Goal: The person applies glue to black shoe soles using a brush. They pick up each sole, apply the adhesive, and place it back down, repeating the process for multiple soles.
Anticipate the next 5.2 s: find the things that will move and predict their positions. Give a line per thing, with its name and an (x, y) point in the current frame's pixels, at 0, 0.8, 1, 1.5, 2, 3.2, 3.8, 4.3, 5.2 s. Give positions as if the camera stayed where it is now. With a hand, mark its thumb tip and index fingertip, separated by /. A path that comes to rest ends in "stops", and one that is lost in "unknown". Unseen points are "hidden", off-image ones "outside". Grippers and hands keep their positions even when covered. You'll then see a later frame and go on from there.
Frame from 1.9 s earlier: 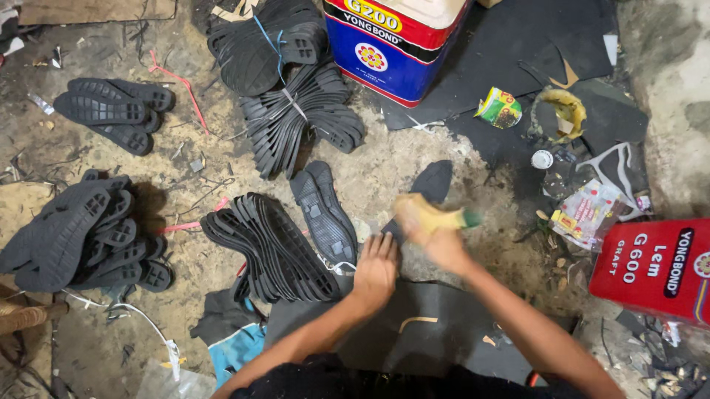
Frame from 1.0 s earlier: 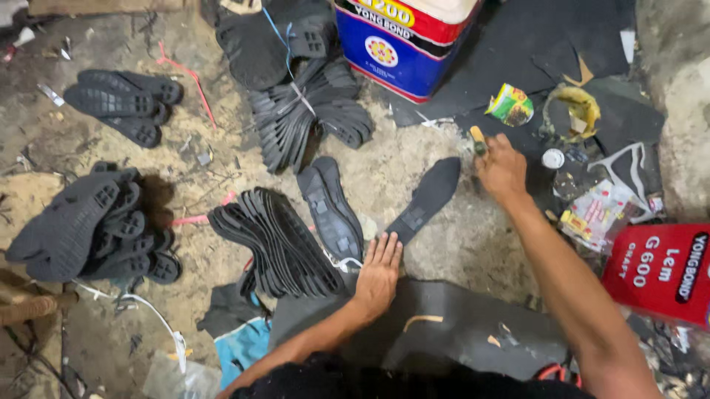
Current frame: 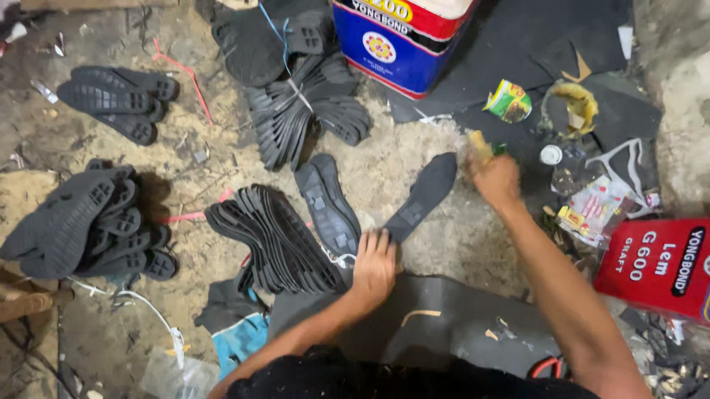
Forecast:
wooden paintbrush with green tip: (484, 149) (459, 141) (462, 154) (494, 192) (484, 203) (408, 199) (471, 143) (464, 142) (512, 219)
black shoe sole: (423, 199) (399, 200) (401, 200) (94, 45) (109, 81) stops
black shoe sole: (325, 211) (325, 211) (325, 211) (325, 211) (334, 201) (419, 200) (420, 200) (418, 201) (443, 192)
left hand: (400, 260)/(394, 235) (372, 236)/(370, 217) (378, 232)/(378, 216) (206, 133)/(190, 120) (344, 180)/(313, 155) (389, 272)/(394, 244) (390, 271)/(394, 244) (389, 269)/(393, 243) (447, 183)/(437, 176)
right hand: (468, 151)/(482, 155) (440, 158)/(442, 149) (451, 163)/(463, 161) (466, 194)/(471, 193) (460, 204)/(465, 199) (408, 196)/(419, 191) (454, 159)/(463, 161) (445, 166)/(450, 163) (485, 214)/(490, 212)

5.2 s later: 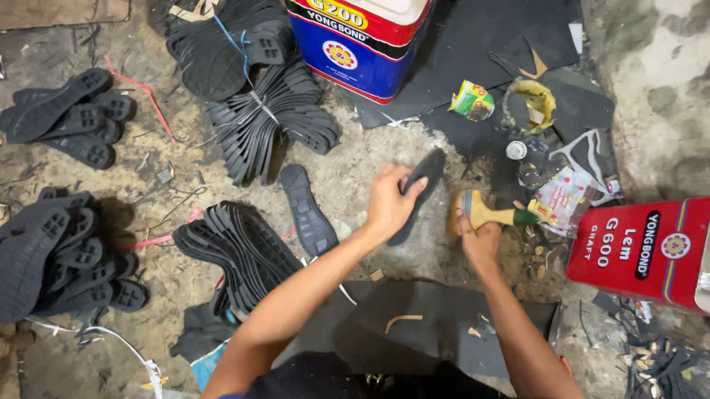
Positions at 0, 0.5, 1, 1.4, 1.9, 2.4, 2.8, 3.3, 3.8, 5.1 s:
wooden paintbrush with green tip: (486, 214) (410, 224) (374, 234) (434, 147) (480, 198) (493, 188) (510, 190) (507, 189) (403, 230) (414, 209)
black shoe sole: (417, 194) (389, 200) (388, 202) (386, 205) (380, 196) (366, 187) (322, 142) (373, 217) (383, 219) (403, 189)
left hand: (420, 185)/(410, 178) (371, 274)/(366, 243) (371, 281)/(371, 253) (379, 275)/(375, 252) (359, 203)/(359, 197) (348, 233)/(351, 206) (309, 179)/(307, 150) (360, 255)/(380, 224) (357, 240)/(361, 231) (379, 255)/(374, 234)
right hand: (460, 212)/(465, 208) (398, 228)/(399, 215) (374, 218)/(370, 207) (424, 157)/(432, 149) (456, 193)/(460, 191) (468, 182)/(472, 177) (484, 184)/(493, 176) (481, 181)/(489, 172) (400, 221)/(407, 212) (405, 208)/(410, 190)

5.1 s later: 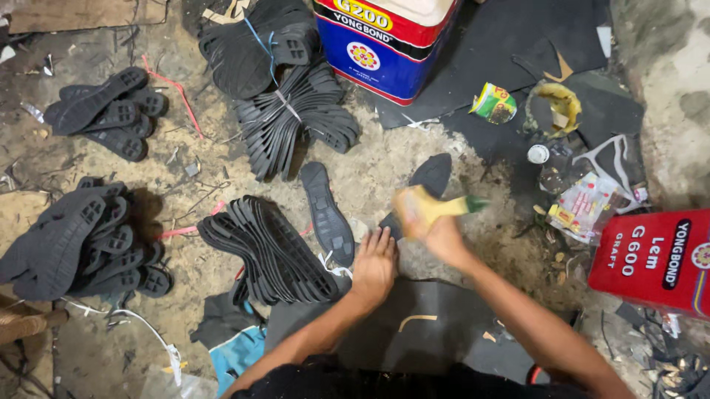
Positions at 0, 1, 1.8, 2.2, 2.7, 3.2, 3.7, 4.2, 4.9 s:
wooden paintbrush with green tip: (430, 211) (464, 146) (418, 199) (495, 183) (512, 209) (491, 214) (502, 205) (420, 209) (394, 216)
black shoe sole: (420, 191) (417, 198) (414, 201) (418, 196) (316, 144) (129, 76) stops
black shoe sole: (327, 214) (327, 214) (327, 214) (327, 214) (327, 214) (331, 232) (377, 180) (411, 200) (413, 195)
left hand: (393, 256)/(390, 234) (385, 268)/(389, 238) (379, 268)/(383, 239) (400, 249)/(396, 222) (288, 166)/(295, 161) (342, 174)/(313, 154) (395, 196)/(377, 158) (391, 270)/(391, 244) (392, 270)/(392, 243)
right hand: (422, 209)/(427, 191) (452, 149)/(464, 154) (421, 200)/(422, 186) (471, 177)/(479, 172) (486, 202)/(492, 196) (462, 211)/(469, 206) (473, 203)/(476, 201) (424, 205)/(424, 189) (404, 210)/(398, 195)

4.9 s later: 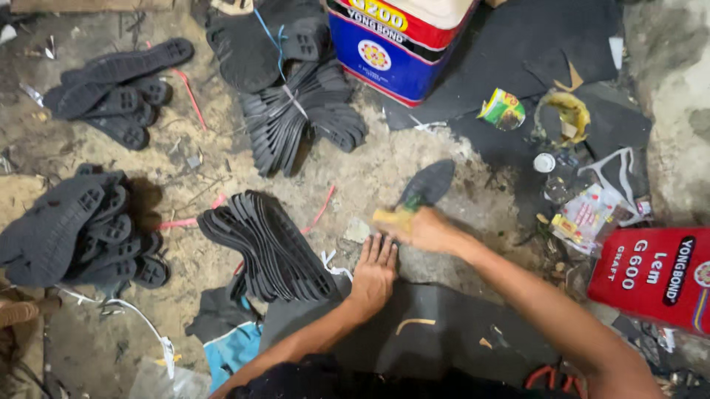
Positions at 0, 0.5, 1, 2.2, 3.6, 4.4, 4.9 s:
wooden paintbrush with green tip: (396, 217) (419, 204) (438, 180) (398, 231) (490, 209) (530, 195) (542, 196)
black shoe sole: (417, 197) (417, 200) (412, 205) (404, 200) (405, 202) (389, 220) (230, 191)
left hand: (391, 271)/(392, 244) (391, 271)/(392, 245) (391, 273)/(395, 247) (375, 272)/(380, 244) (391, 241)/(377, 223) (381, 237)/(393, 216) (324, 213)/(331, 194)
right hand: (406, 212)/(401, 196) (418, 207)/(419, 192) (432, 190)/(442, 194) (397, 230)/(402, 218) (461, 202)/(461, 204) (504, 185)/(510, 177) (514, 186)/(517, 177)

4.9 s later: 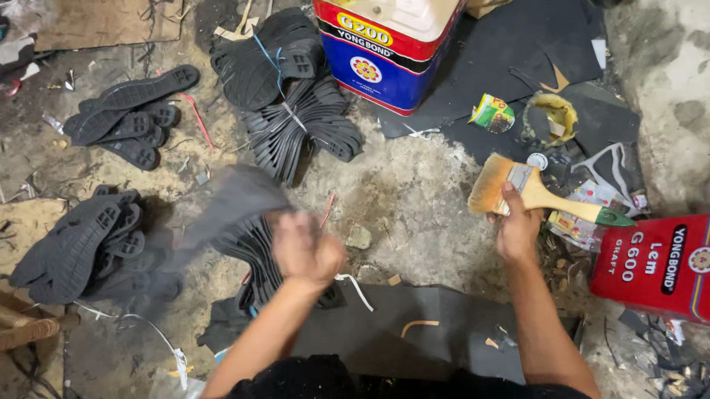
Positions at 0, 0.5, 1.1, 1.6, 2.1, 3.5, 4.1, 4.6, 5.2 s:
wooden paintbrush with green tip: (537, 195) (505, 200) (456, 186) (446, 204) (420, 199) (434, 172) (421, 199) (505, 159) (395, 212)
black shoe sole: (235, 202) (391, 213) (409, 213) (421, 190) (409, 212) (407, 215) (407, 215) (414, 208) (391, 205)
left hand: (325, 220)/(329, 201) (368, 234)/(368, 222) (402, 255)/(387, 215) (387, 243)/(394, 218) (384, 271)/(389, 245) (373, 276)/(380, 250) (376, 275)/(381, 251) (392, 260)/(390, 234) (371, 245)/(362, 226)
right hand: (509, 187)/(512, 178) (472, 199)/(477, 193) (434, 189)/(438, 184) (434, 207)/(434, 211) (415, 210)/(421, 204) (420, 192)/(427, 188) (418, 199)/(420, 187) (477, 159)/(483, 152) (400, 212)/(409, 204)

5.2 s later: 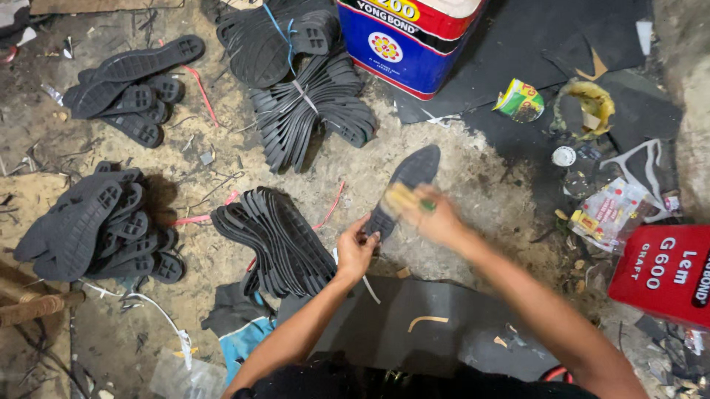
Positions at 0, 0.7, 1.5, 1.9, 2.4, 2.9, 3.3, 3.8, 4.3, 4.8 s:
wooden paintbrush with green tip: (406, 201) (485, 144) (479, 206) (474, 207) (468, 208) (476, 208) (484, 215) (484, 219) (481, 215) (491, 180)
black shoe sole: (402, 193) (402, 192) (120, 59) (122, 66) stops
stack of black shoe soles: (273, 242) (273, 242) (273, 242) (273, 242) (273, 242) (282, 238) (243, 220) (237, 201) stops
black shoe sole: hidden hidden hidden hidden hidden hidden hidden hidden (305, 203) (436, 183)
left hand: (380, 234)/(371, 213) (381, 227)/(371, 211) (251, 164)/(236, 146) (316, 263)/(316, 248) (345, 253)/(344, 233) (310, 220)/(240, 213) (254, 200)/(190, 175) (299, 220)/(275, 193) (320, 232)/(303, 211) (414, 208)/(415, 179)
right hand: (411, 202)/(422, 193) (462, 152)/(478, 163) (459, 208)/(472, 205) (458, 210)/(469, 201) (454, 210)/(460, 208) (459, 209)/(466, 205) (465, 215)/(474, 213) (466, 218)/(472, 210) (457, 213)/(468, 203) (474, 187)/(488, 187)

